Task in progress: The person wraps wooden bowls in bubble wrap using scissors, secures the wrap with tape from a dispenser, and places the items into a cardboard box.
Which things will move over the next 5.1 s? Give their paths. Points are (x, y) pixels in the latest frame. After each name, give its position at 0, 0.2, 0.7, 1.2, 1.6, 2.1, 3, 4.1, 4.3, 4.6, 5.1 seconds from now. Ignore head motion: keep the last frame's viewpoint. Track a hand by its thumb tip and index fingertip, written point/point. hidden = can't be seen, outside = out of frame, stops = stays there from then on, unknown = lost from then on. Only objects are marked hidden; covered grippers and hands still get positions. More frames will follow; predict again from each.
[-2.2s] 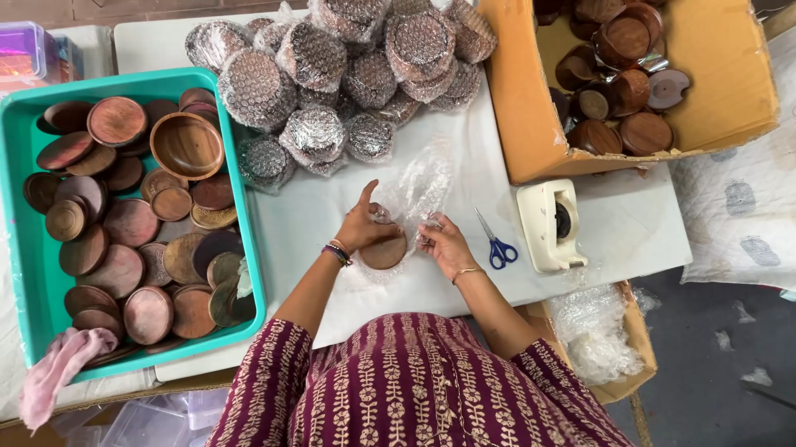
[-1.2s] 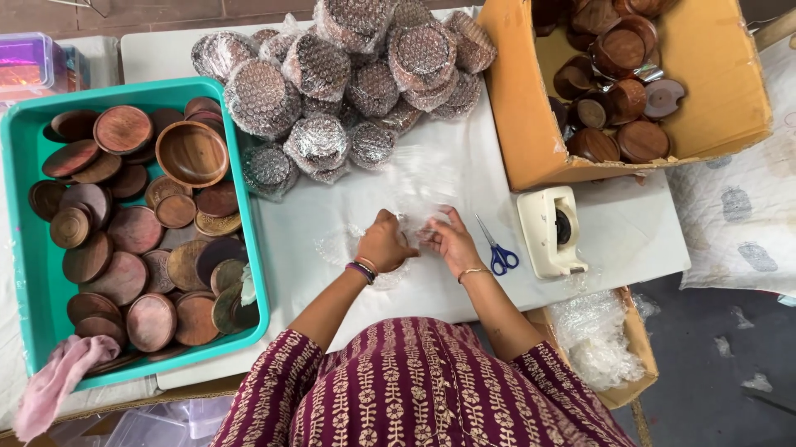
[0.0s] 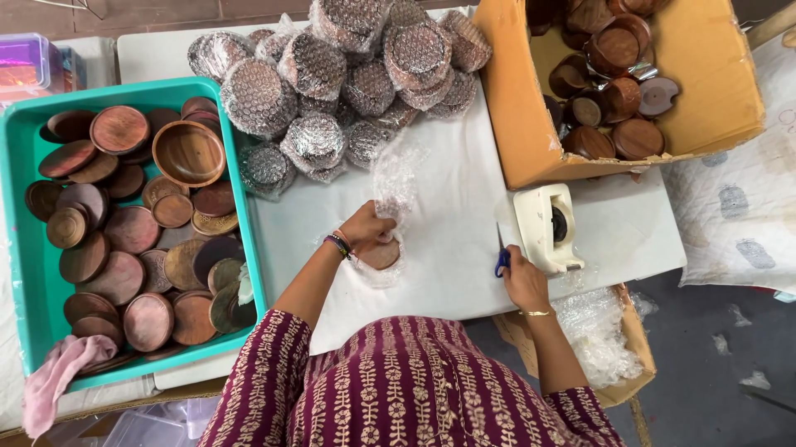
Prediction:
bubble wrap sheet: (384, 236) (386, 235) (381, 241) (380, 243) (382, 255) (380, 249) (380, 249) (380, 249) (380, 249) (361, 257) (368, 251)
blue-handled scissors: (502, 252) (473, 247) (437, 245) (416, 241) (415, 243) (435, 222) (449, 216) stops
bubble wrap scrap: hidden hidden hidden hidden (413, 185) (386, 144) (559, 270) hidden hidden hidden hidden
left hand: (395, 225)/(390, 224) (401, 232)/(399, 222) (394, 224)/(381, 213) (399, 225)/(387, 211) (396, 224)/(392, 212) (406, 196)/(395, 190) (397, 257)/(401, 250) (340, 283)/(335, 270) (332, 270)/(311, 253) (340, 270)/(297, 247) (342, 282)/(339, 274)
right hand: (502, 268)/(508, 248) (483, 263)/(481, 241) (432, 285)/(443, 239) (412, 266)/(422, 235) (408, 261)/(427, 244) (432, 237)/(445, 217) (554, 291)/(567, 280) (539, 336)/(546, 344) (559, 329)/(556, 328) (448, 260)/(446, 241) (429, 237)/(429, 212)

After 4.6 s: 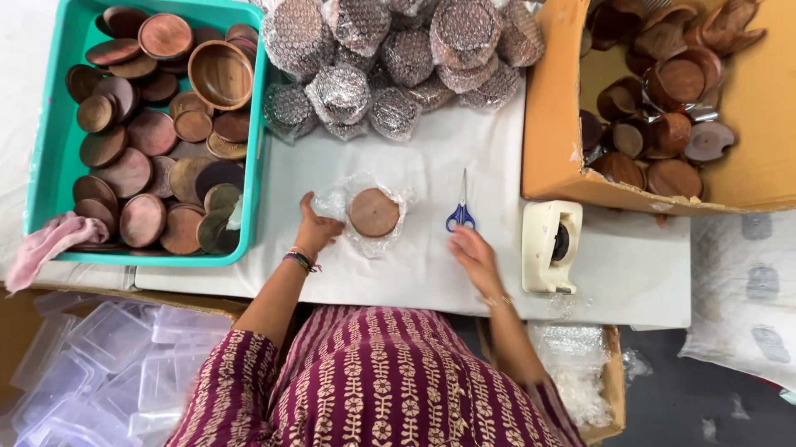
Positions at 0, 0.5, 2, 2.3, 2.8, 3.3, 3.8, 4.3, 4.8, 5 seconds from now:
round wooden bowl: (374, 212) (374, 212) (374, 212) (369, 205) (368, 195) (385, 202) stops
bubble wrap sheet: (367, 215) (375, 212) (379, 205) (365, 199) (359, 186) (376, 190) (379, 196) (375, 184) (388, 192) (389, 194)
left hand: (344, 225)/(310, 194) (342, 238)/(342, 230) (366, 245)/(367, 247) (361, 260)/(358, 263) (377, 216)/(379, 205) (387, 188)/(391, 178) (403, 243)/(385, 193) (393, 208)/(391, 191) (394, 210)/(389, 180) (393, 209)/(382, 177)
right hand: (450, 245)/(453, 228) (439, 219)/(445, 195) (433, 236)/(443, 222) (380, 213)/(383, 188) (390, 222)/(377, 194) (396, 228)/(397, 209) (430, 235)/(427, 233) (397, 193)/(399, 183) (423, 213)/(445, 191) (428, 208)/(453, 190)

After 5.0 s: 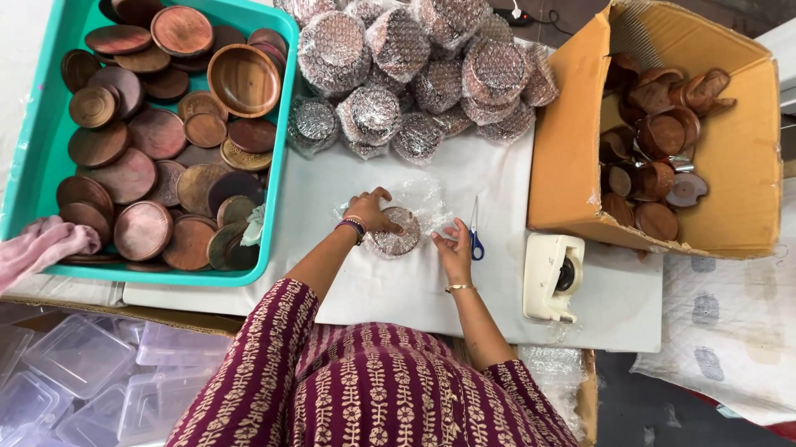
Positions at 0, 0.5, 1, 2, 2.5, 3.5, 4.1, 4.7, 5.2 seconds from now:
bubble wrap sheet: (402, 220) (400, 222) (398, 224) (383, 228) (392, 231) (386, 225) stops
left hand: (400, 234)/(388, 199) (406, 234)/(389, 198) (407, 234)/(388, 197) (357, 208)/(351, 209) (389, 225)/(389, 224) (397, 257)/(395, 241) (384, 185)/(370, 194) (389, 180)/(389, 183) (392, 189)/(383, 190)
right hand: (432, 234)/(454, 218) (421, 231)/(419, 225) (414, 231)/(412, 225) (393, 243)/(399, 227) (395, 235)/(397, 224) (407, 220)/(403, 213) (394, 226)/(408, 216) (399, 227)/(393, 209) (400, 227)/(394, 202)

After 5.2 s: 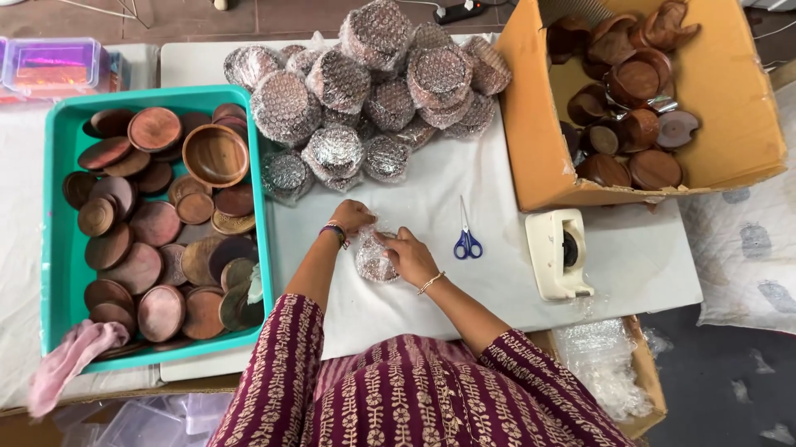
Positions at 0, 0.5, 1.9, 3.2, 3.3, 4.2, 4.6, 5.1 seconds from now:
round wooden bowl: (377, 258) (384, 260) (385, 274) (340, 229) (342, 227) (349, 238) (367, 233) (366, 240)
bubble wrap sheet: (376, 253) (384, 260) (385, 274) (340, 229) (342, 227) (349, 238) (367, 233) (366, 240)
clear tape strip: hidden hidden hidden hidden hidden (587, 283) (576, 288) (460, 289)
left hand: (376, 218)/(368, 221) (377, 242)/(379, 240) (394, 274)/(381, 261) (346, 236)/(334, 218) (350, 236)/(331, 220) (355, 243)/(337, 231) (370, 239)/(357, 223) (369, 246)/(356, 229)
right hand: (386, 254)/(374, 232) (385, 251)/(395, 227) (408, 274)/(401, 268) (585, 278)/(590, 276) (582, 276)/(589, 276) (595, 286)/(596, 289) (577, 289)/(583, 290) (465, 294)/(467, 290)

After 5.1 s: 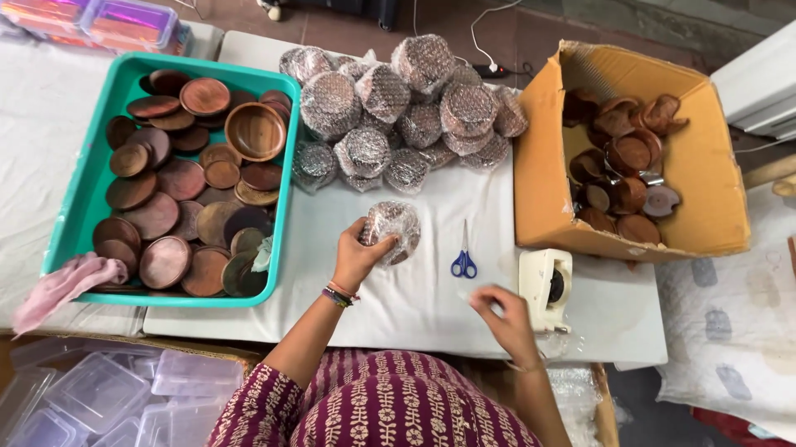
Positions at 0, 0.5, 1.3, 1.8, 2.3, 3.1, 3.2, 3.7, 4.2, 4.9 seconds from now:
round wooden bowl: (392, 232) (396, 228) (416, 252) (431, 245) (428, 251) (391, 245) (388, 245) (390, 248) (421, 239) (440, 248)
bubble wrap sheet: (392, 232) (396, 228) (416, 252) (431, 245) (428, 251) (391, 245) (388, 245) (390, 248) (421, 239) (440, 248)
clear tape strip: (466, 296) (409, 239) hidden hidden hidden hidden hidden hidden hidden hidden
clear tape strip: hidden hidden hidden hidden hidden hidden hidden (543, 327) (541, 326) (444, 267)
left hand: (395, 236)/(383, 221) (405, 243)/(383, 220) (413, 258)/(410, 241) (408, 247)/(412, 239) (419, 261)/(416, 253) (385, 251)/(379, 244) (382, 251)/(376, 244) (383, 256)/(376, 247) (412, 249)/(407, 241) (437, 270)/(423, 247)
right hand: (471, 301)/(472, 298) (412, 239)/(417, 241) (444, 255)/(432, 214) (434, 244)/(440, 214) (434, 245)/(439, 224) (551, 314)/(554, 315) (554, 316)/(558, 316) (544, 330)/(541, 333) (530, 333)/(531, 335) (445, 269)/(442, 269)

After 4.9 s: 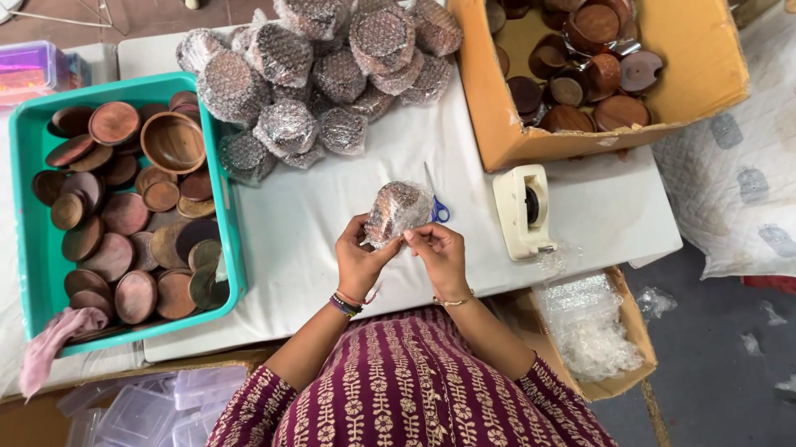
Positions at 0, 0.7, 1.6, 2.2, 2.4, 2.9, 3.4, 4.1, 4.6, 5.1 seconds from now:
round wooden bowl: (398, 214) (400, 211) (424, 210) (349, 194) (368, 224) (374, 212) (375, 232) (365, 228) (380, 141) (360, 123)
bubble wrap sheet: (398, 214) (400, 211) (424, 210) (349, 194) (368, 224) (374, 212) (375, 232) (365, 228) (380, 141) (360, 123)
left hand: (399, 239)/(381, 217) (400, 237)/(380, 214) (384, 238)/(368, 202) (333, 193)/(339, 178) (349, 205)/(354, 188) (363, 226)/(333, 196) (374, 227)/(357, 219) (366, 208)/(344, 184) (327, 234)/(328, 230) (316, 235)/(299, 223)
right hand: (409, 234)/(407, 235) (416, 235)/(415, 240) (416, 233)/(438, 201) (376, 254)/(354, 223) (381, 226)/(385, 166) (387, 214)/(398, 178) (382, 234)/(386, 203) (371, 228)/(370, 210) (390, 137)/(389, 139) (369, 117)/(373, 124)

